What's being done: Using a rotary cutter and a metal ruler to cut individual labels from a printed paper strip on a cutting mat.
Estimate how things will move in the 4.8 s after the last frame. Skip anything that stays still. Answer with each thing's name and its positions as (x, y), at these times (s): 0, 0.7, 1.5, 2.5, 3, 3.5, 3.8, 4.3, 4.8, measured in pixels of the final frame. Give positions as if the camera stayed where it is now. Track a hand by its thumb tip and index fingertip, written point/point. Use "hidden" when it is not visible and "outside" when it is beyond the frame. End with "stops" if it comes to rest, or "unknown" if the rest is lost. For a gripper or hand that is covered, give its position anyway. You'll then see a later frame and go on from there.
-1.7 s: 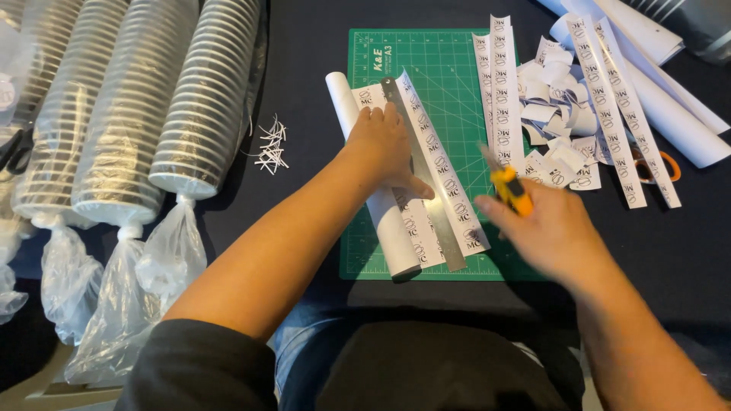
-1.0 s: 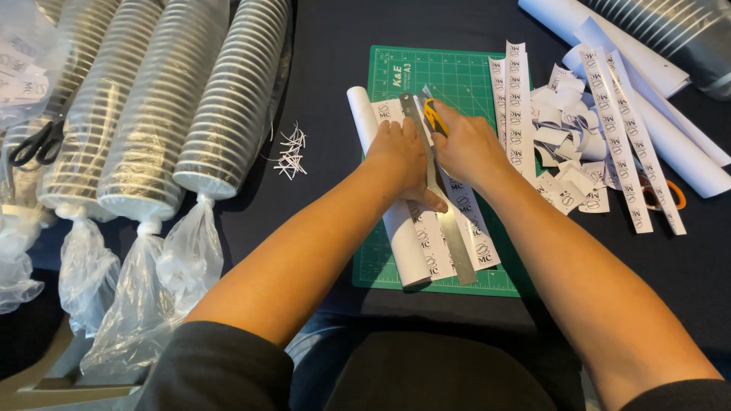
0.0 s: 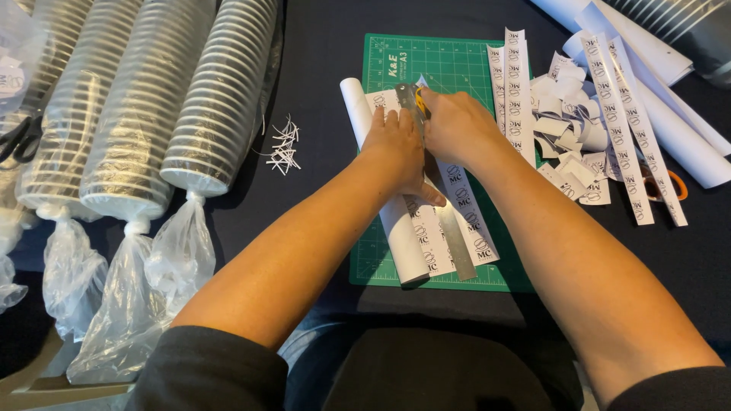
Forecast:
yellow and black utility knife: (420, 105) (438, 144) (473, 242) (523, 325) (506, 233) (598, 168) (576, 165) (484, 227) (482, 226)
metal ruler: (435, 183) (434, 182) (435, 180) (437, 183) (437, 182) (437, 183) (436, 183) (454, 163) (449, 158)
curled printed label sheet: (401, 196) (400, 193) (403, 191) (403, 194) (401, 191) (397, 190) (395, 189) (419, 174) (420, 175)
printed label strip: hidden hidden hidden (456, 172) (454, 174) (524, 127) (517, 121) stops
left hand: (450, 207)/(412, 128) (448, 206)/(414, 129) (450, 208)/(417, 130) (453, 208)/(413, 154) (452, 205)/(413, 133) (454, 189)/(413, 129) (395, 173)/(373, 128) (392, 149)/(373, 112) (413, 163)/(416, 168)
right hand: (431, 127)/(423, 104) (448, 172)/(443, 140) (485, 278)/(475, 224) (530, 363)/(538, 291) (492, 255)/(507, 259) (558, 191)/(560, 188) (554, 174)/(563, 180) (481, 244)/(489, 224) (490, 244)/(492, 220)

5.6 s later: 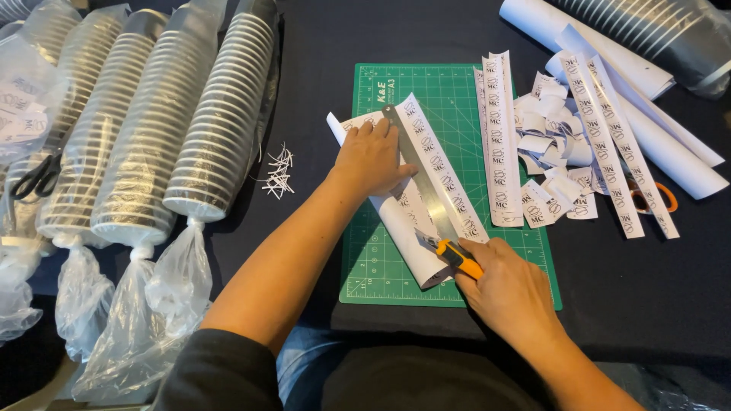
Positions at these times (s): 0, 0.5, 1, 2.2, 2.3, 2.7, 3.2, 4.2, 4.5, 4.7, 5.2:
yellow and black utility knife: (457, 258) (456, 261) (456, 267) (463, 295) (463, 294) (464, 295) (464, 295) (466, 292) (485, 200) (439, 138) (407, 118)
left hand: (415, 168)/(393, 133) (418, 169)/(393, 137) (417, 171)/(393, 134) (417, 171)/(396, 128) (417, 171)/(397, 126) (418, 171)/(396, 130) (418, 172)/(394, 132) (425, 199)/(398, 125) (434, 201)/(403, 134) (436, 200)/(399, 133) (417, 186)/(400, 133)
right hand: (463, 272)/(463, 246) (459, 278)/(465, 241) (462, 283)/(467, 252) (476, 299)/(477, 278) (476, 299)/(477, 279) (469, 298)/(477, 280) (470, 300)/(476, 278) (473, 307)/(472, 280) (486, 226)/(482, 192) (442, 156)/(439, 130) (419, 141)/(413, 120)

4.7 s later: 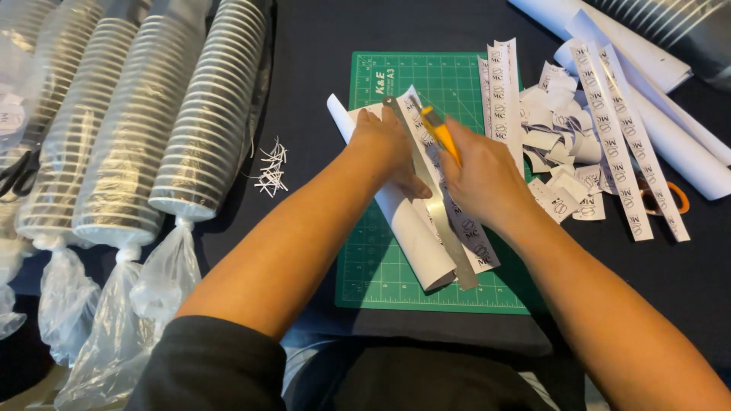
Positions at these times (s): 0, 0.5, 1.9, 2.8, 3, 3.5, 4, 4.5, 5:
yellow and black utility knife: (441, 135) (408, 113) (432, 166) (482, 270) (490, 290) (529, 335) (495, 237) (570, 203) (625, 216)
curled printed label sheet: (403, 202) (402, 201) (402, 197) (401, 195) (400, 194) (400, 193) (400, 198) (394, 195) (390, 194)
printed label strip: hidden hidden hidden hidden (446, 176) (446, 176) (441, 178) (467, 162) (530, 143)
left hand: (437, 199)/(399, 128) (417, 184)/(399, 127) (428, 192)/(397, 139) (439, 199)/(403, 143) (438, 198)/(400, 150) (438, 199)/(402, 144) (435, 189)/(397, 124) (377, 167)/(377, 159) (355, 172)/(367, 174)
right hand: (444, 154)/(441, 126) (420, 137)/(414, 114) (448, 187)/(437, 163) (501, 319)/(491, 267) (510, 342)/(499, 285) (540, 372)/(531, 306) (491, 262)/(507, 256) (534, 226)/(534, 220) (575, 229)/(573, 217)

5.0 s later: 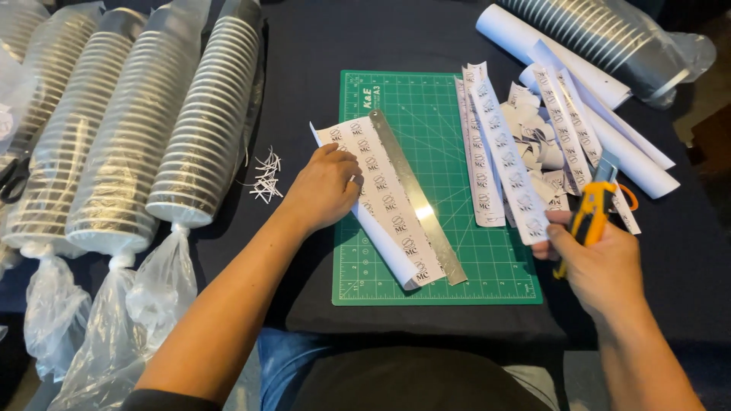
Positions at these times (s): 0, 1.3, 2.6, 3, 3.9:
yellow and black utility knife: (591, 213) (456, 258) (446, 275) (446, 275) (455, 287)
metal ruler: (418, 196) (429, 183) (415, 188) (414, 189) (417, 196)
curled printed label sheet: (383, 201) (402, 191) (394, 196) stops
printed label strip: (506, 153) (486, 144) stops
left hand: (350, 180)/(360, 183) (381, 224)/(372, 206) (397, 152)/(386, 122) stops
right hand: (550, 227)/(547, 216) (461, 273)/(466, 244) (457, 287)/(451, 248) (457, 285)/(452, 249) (463, 297)/(464, 268)

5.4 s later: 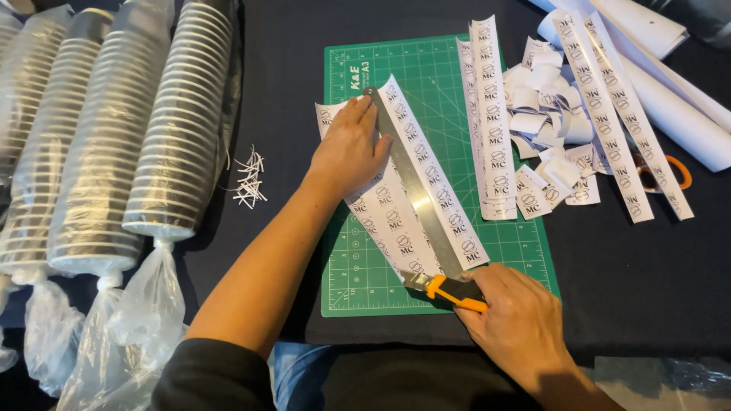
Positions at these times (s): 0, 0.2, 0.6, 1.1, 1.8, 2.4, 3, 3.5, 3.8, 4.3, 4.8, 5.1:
yellow and black utility knife: (456, 292) (456, 291) (455, 292) (454, 292) (452, 293) (466, 288) (401, 116) (386, 107) (381, 105) (391, 123) (421, 182) (442, 219)
left hand: (389, 137)/(375, 105) (388, 138)/(374, 106) (388, 136)/(376, 114) (390, 136)/(376, 109) (390, 137)/(375, 108) (412, 198)/(375, 106) (420, 199)/(375, 124) (404, 165)/(373, 108) (401, 159)/(374, 110) (407, 156)/(376, 115) (416, 194)/(379, 133) (418, 194)/(383, 134)
right hand: (461, 300)/(472, 284) (461, 300)/(472, 284) (459, 299)/(471, 282) (460, 298)/(471, 282) (462, 301)/(474, 285) (469, 304)/(464, 274) (410, 140)/(404, 102) (397, 128)/(385, 96) (394, 127)/(383, 97) (406, 145)/(396, 119) (435, 208)/(425, 174) (459, 252)/(445, 212)

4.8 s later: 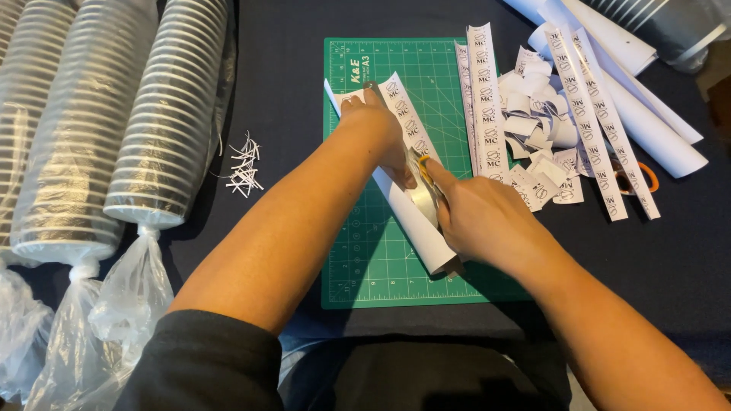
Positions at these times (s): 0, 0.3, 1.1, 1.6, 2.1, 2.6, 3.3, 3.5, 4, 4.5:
yellow and black utility knife: (428, 177) (446, 214) (487, 296) (532, 274) (511, 218) (511, 194) (439, 252) (438, 256) (439, 272) (441, 275)
metal ruler: (413, 180) (411, 179) (414, 179) (416, 179) (414, 181) (420, 175) (398, 166) stops
printed label strip: hidden hidden (432, 169) (432, 169) (451, 148) (488, 120) (488, 114) stops
left hand: (419, 189)/(381, 128) (420, 189)/(384, 130) (422, 192)/(392, 123) (418, 194)/(376, 107) (416, 174)/(371, 112) (418, 168)/(376, 110) (380, 137)/(370, 123) (382, 136)/(364, 105) (380, 135)/(360, 101) (379, 133)/(359, 101)
right hand: (443, 202)/(430, 169) (464, 245)/(448, 208) (517, 352)/(495, 288) (526, 301)/(533, 271) (491, 239)/(507, 253) (490, 215)/(504, 216) (443, 266)/(441, 233) (441, 268)/(441, 232) (451, 285)/(444, 240) (455, 285)/(445, 246)

